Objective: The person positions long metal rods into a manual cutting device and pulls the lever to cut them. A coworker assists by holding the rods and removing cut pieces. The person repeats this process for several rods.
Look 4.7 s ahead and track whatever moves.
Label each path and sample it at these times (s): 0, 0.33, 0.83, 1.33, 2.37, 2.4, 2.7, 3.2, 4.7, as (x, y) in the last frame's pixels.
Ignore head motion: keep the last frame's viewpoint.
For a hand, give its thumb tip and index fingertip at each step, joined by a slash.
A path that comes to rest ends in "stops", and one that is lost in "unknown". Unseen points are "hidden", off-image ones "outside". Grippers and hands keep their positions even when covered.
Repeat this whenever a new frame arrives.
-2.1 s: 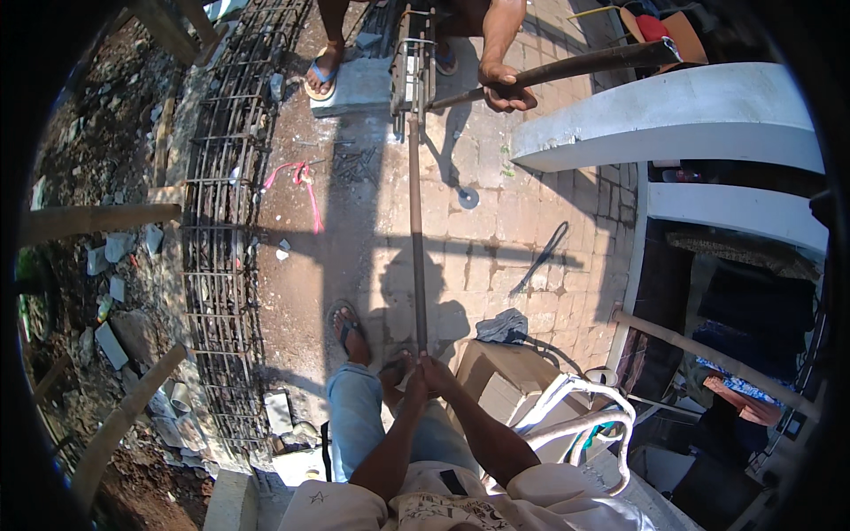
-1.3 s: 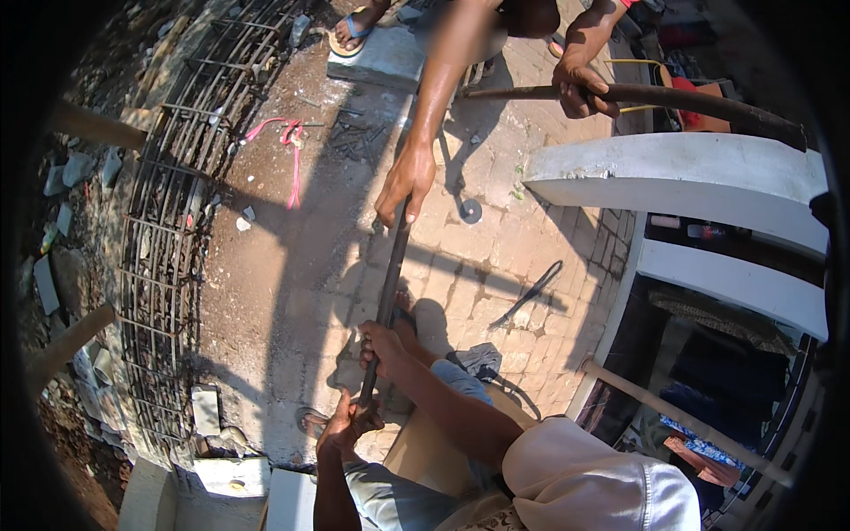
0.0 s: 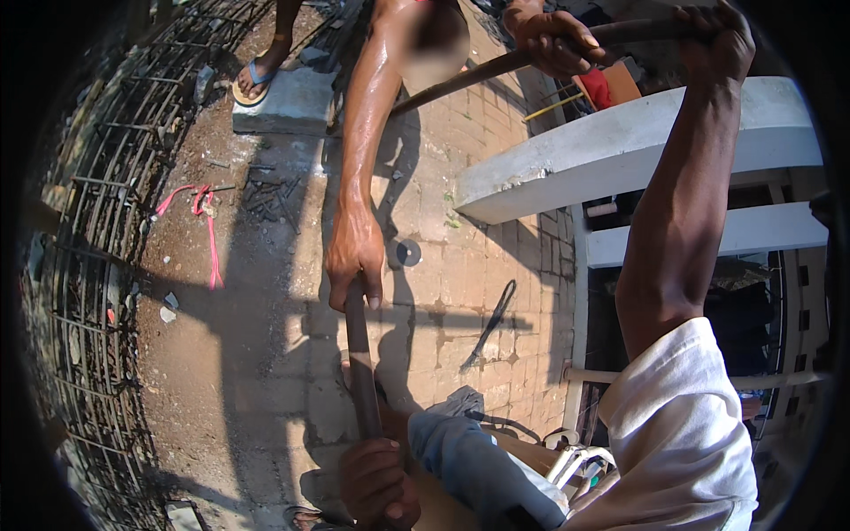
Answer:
long steel bending bar with hooked end: (359, 339) (422, 88) (523, 90) outside outside outside outside outside hidden
hollow steel pipe with ragged end: (545, 52) (598, 97) (587, 106) outside (559, 43) (562, 46) (566, 74) (586, 47) (583, 105)
left hand: (400, 511)/(402, 491) (142, 205)/(378, 367) (691, 115)/(563, 294) unknown

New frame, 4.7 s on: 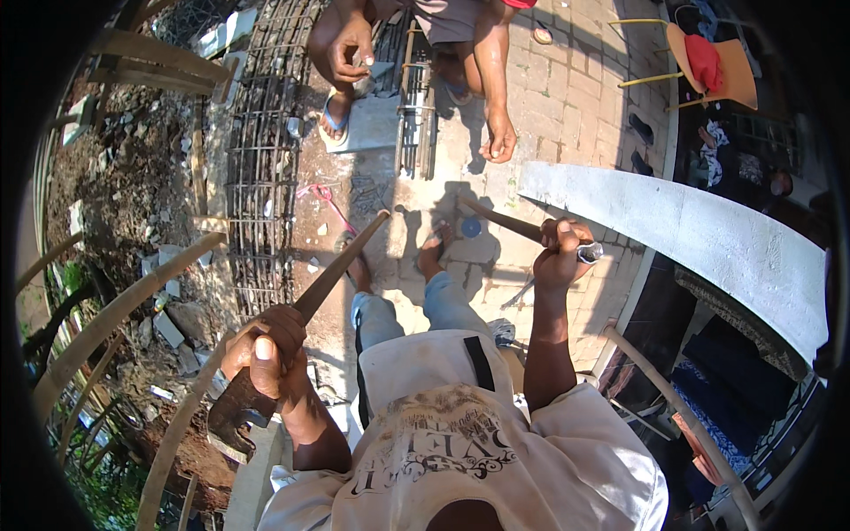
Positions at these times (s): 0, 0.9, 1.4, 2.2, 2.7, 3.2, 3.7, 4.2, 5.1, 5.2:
long steel bending bar with hooked end: (319, 292) (342, 263) (360, 259) (380, 276) (373, 282) (376, 277) (343, 303) (413, 339) (411, 287) (411, 288)
hollow steel pipe with ragged end: (525, 230) (461, 281) (507, 210) (524, 172) (517, 173) (460, 257) (455, 279) (441, 274) stops
left hand: (262, 344)/(280, 368) (347, 246)/(345, 263) (355, 244)/(363, 262) (387, 264)/(392, 278) (379, 274)/(386, 285) (381, 263)/(385, 275) (340, 275)/(349, 298) (463, 388)/(446, 392) (377, 263)/(389, 235) (372, 267)/(389, 240)
right hand: (564, 227)/(561, 242) (475, 290)/(463, 286) (518, 197)/(525, 199) (577, 140)/(572, 154) (589, 148)/(582, 164) (480, 277)/(491, 269) (430, 303)/(440, 280) (411, 307)/(405, 315) (406, 338)/(408, 337) (406, 338)/(407, 335)

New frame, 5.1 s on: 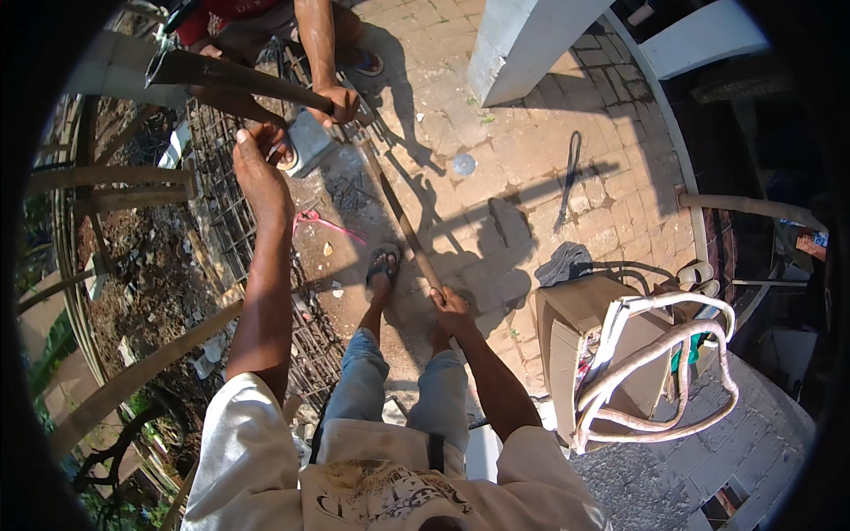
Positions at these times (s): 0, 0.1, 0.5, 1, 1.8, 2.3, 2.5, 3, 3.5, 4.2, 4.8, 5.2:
long steel bending bar with hooked end: (408, 232) (408, 234) (407, 224) (404, 232) (408, 218) (424, 234) (442, 261) (422, 270) (424, 256) (413, 253) (398, 265) (406, 261)
hollow steel pipe with ragged end: (259, 84) (259, 84) (259, 84) (259, 84) (259, 84) (259, 84) (259, 84) (259, 84) (259, 84) (259, 84) (259, 84) (338, 95)
left hand: (236, 140)/(261, 128) (228, 143)/(257, 128) (275, 162)/(304, 157) (246, 133)/(266, 131) (466, 341)/(479, 356) (484, 348)/(482, 348) (493, 345)/(473, 334) (457, 338)/(477, 350) (474, 335)/(464, 329) (471, 335)/(462, 332) (441, 349)/(444, 345) (439, 350)/(444, 345)
right hand: (433, 293)/(441, 296) (434, 293)/(439, 294) (432, 287)/(437, 288) (423, 294)/(429, 308) (436, 283)/(439, 303) (434, 281)/(439, 301) (442, 277)/(444, 299) (425, 286)/(437, 301) (423, 303)/(420, 305) (431, 301)/(438, 306) (342, 139)/(371, 104) (269, 66)/(292, 66)

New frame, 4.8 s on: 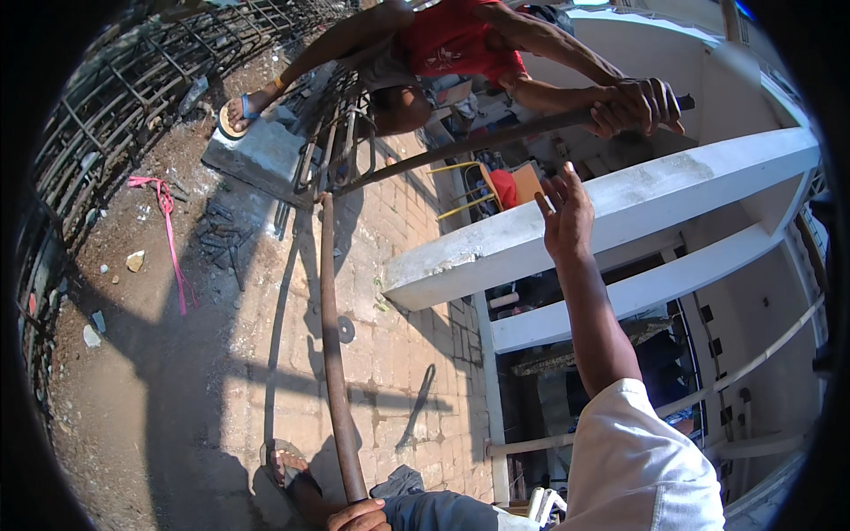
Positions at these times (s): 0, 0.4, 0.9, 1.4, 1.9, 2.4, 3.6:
long steel bending bar with hooked end: (333, 358) (335, 365) (340, 327) (442, 222) (569, 143) (607, 146) (505, 27)
hollow steel pipe with ragged end: (518, 131) (494, 137) (483, 162) (509, 167) (532, 171) (580, 156) (611, 161)
left hand: outside outside outside (754, 241)/(722, 312) (730, 213)/(698, 263) (720, 168)/(701, 217) outside
right hand: (576, 159)/(563, 172) (575, 92)/(569, 107) (576, 131)/(570, 143) unknown

